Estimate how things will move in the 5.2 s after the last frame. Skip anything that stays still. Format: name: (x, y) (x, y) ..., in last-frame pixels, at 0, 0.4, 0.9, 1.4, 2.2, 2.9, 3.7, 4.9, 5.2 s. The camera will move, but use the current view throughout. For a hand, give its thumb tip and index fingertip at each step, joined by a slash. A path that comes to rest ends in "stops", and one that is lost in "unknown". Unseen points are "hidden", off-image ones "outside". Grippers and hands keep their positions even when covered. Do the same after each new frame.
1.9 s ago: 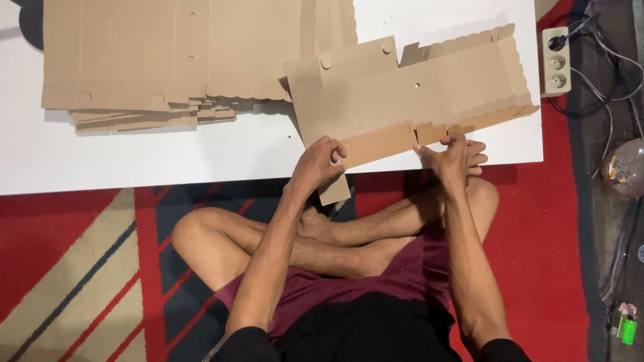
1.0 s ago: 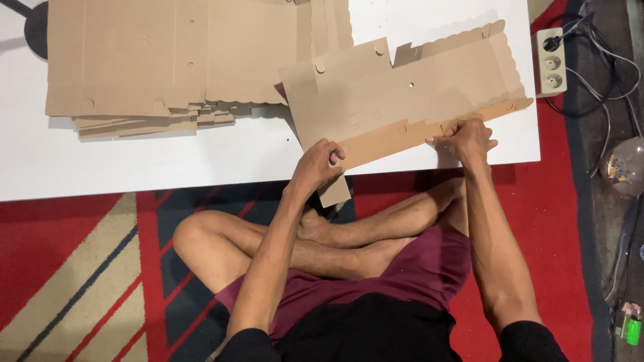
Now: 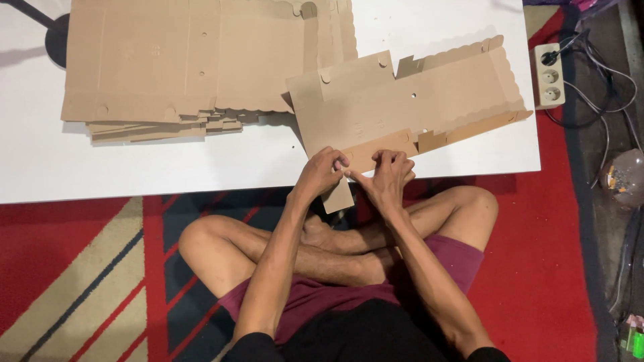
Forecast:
brown die-cut cardboard box blank: (406, 110) (406, 108) (406, 109) (406, 109) (420, 112) (445, 107) (442, 106) stops
left hand: (342, 175)/(346, 167) (343, 176)/(345, 167) (344, 179)/(344, 167) (343, 179)/(344, 167) (360, 180)/(360, 171) (355, 199)/(358, 171) (347, 172)/(345, 159) (350, 177)/(350, 157) (355, 176)/(354, 163)
right hand: (349, 174)/(376, 161) (350, 173)/(382, 161) (381, 167)/(415, 158) (411, 156)/(443, 147) (438, 157)/(458, 151) (442, 158)/(457, 146) (369, 168)/(377, 165) (375, 174)/(396, 161) (380, 173)/(394, 162)

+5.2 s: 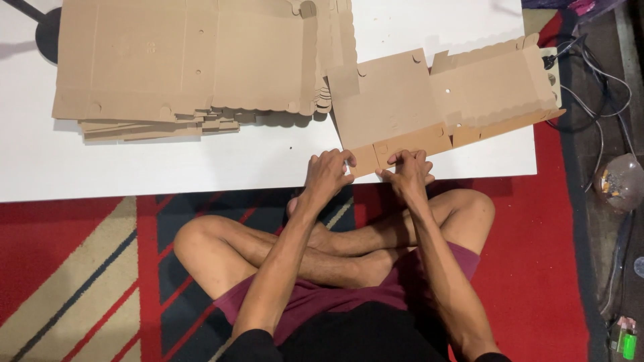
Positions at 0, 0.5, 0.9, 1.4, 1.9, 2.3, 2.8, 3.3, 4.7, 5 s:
right hand: (378, 175)/(392, 164) (379, 174)/(384, 165) (381, 172)/(385, 163) (355, 183)/(383, 162) (358, 182)/(390, 162) (368, 181)/(397, 160) (380, 175)/(399, 161) (388, 173)/(396, 163) (363, 181)/(391, 157) (369, 178)/(391, 158)

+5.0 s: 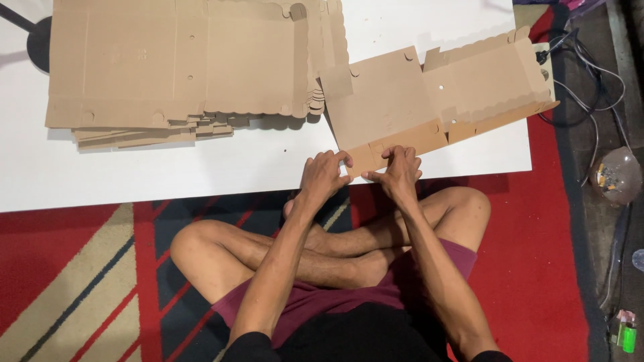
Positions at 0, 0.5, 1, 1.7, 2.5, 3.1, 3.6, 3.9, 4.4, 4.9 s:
right hand: (365, 179)/(386, 158) (376, 170)/(387, 159) (367, 173)/(385, 158) (362, 180)/(385, 157) (373, 172)/(386, 160) (354, 182)/(384, 158) (357, 182)/(385, 157) (366, 179)/(385, 159) (376, 173)/(387, 160) (399, 158)/(393, 157)

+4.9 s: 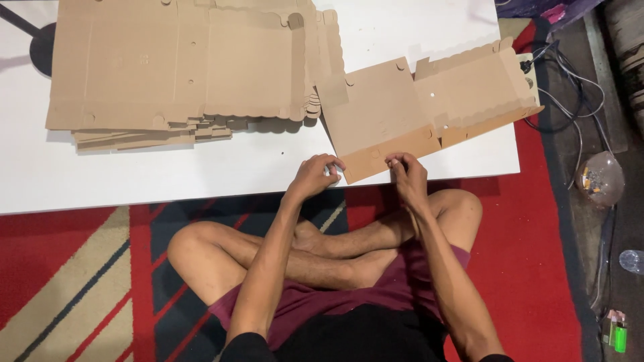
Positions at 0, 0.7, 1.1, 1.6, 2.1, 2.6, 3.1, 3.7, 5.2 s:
brown die-cut cardboard box blank: (428, 109) (430, 110) (437, 116) (452, 115) (444, 109) (412, 94) (388, 85) (395, 86) (402, 95)
left hand: (339, 179)/(342, 170) (346, 167)/(340, 166) (360, 192)/(359, 197) (351, 135)/(341, 145) (355, 151)/(351, 149) (350, 168)/(345, 161) (348, 171)/(337, 164) (338, 172)/(333, 144) (377, 162)/(370, 160)
right hand: (393, 161)/(387, 160) (394, 175)/(395, 174) (397, 183)/(393, 191) (440, 190)/(439, 192) (434, 190)/(433, 190) (424, 167)/(423, 165) (400, 150)/(431, 134) (442, 152)/(442, 145) (398, 167)/(423, 144)

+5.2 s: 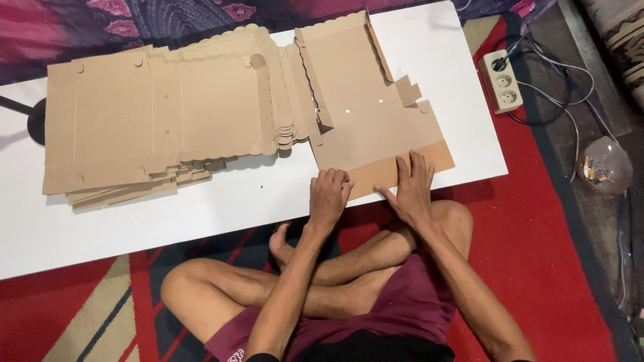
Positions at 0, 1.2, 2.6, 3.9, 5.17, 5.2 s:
left hand: (353, 182)/(346, 181) (350, 199)/(345, 181) (350, 196)/(345, 180) stops
right hand: (375, 185)/(397, 158) (354, 198)/(389, 158) (357, 197)/(398, 146) (422, 175)/(473, 131) (352, 197)/(383, 153) (352, 197)/(383, 154)

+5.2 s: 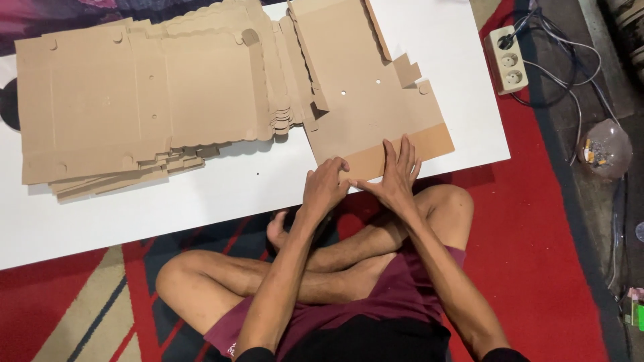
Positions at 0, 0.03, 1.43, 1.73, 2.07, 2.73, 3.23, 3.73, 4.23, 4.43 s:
left hand: (348, 182)/(346, 171) (349, 181)/(346, 171) (352, 185)/(344, 171) (352, 185)/(343, 171) (352, 185)/(343, 171) (354, 185)/(343, 170) (349, 183)/(348, 152) (347, 181)/(349, 172) stops
right hand: (353, 186)/(385, 140) (353, 186)/(385, 140) (401, 171)/(458, 126) (408, 169)/(467, 126) (414, 168)/(470, 127) (428, 165)/(475, 123) (426, 174)/(443, 148) (353, 179)/(387, 140) (352, 180)/(396, 136) (356, 180)/(405, 134)

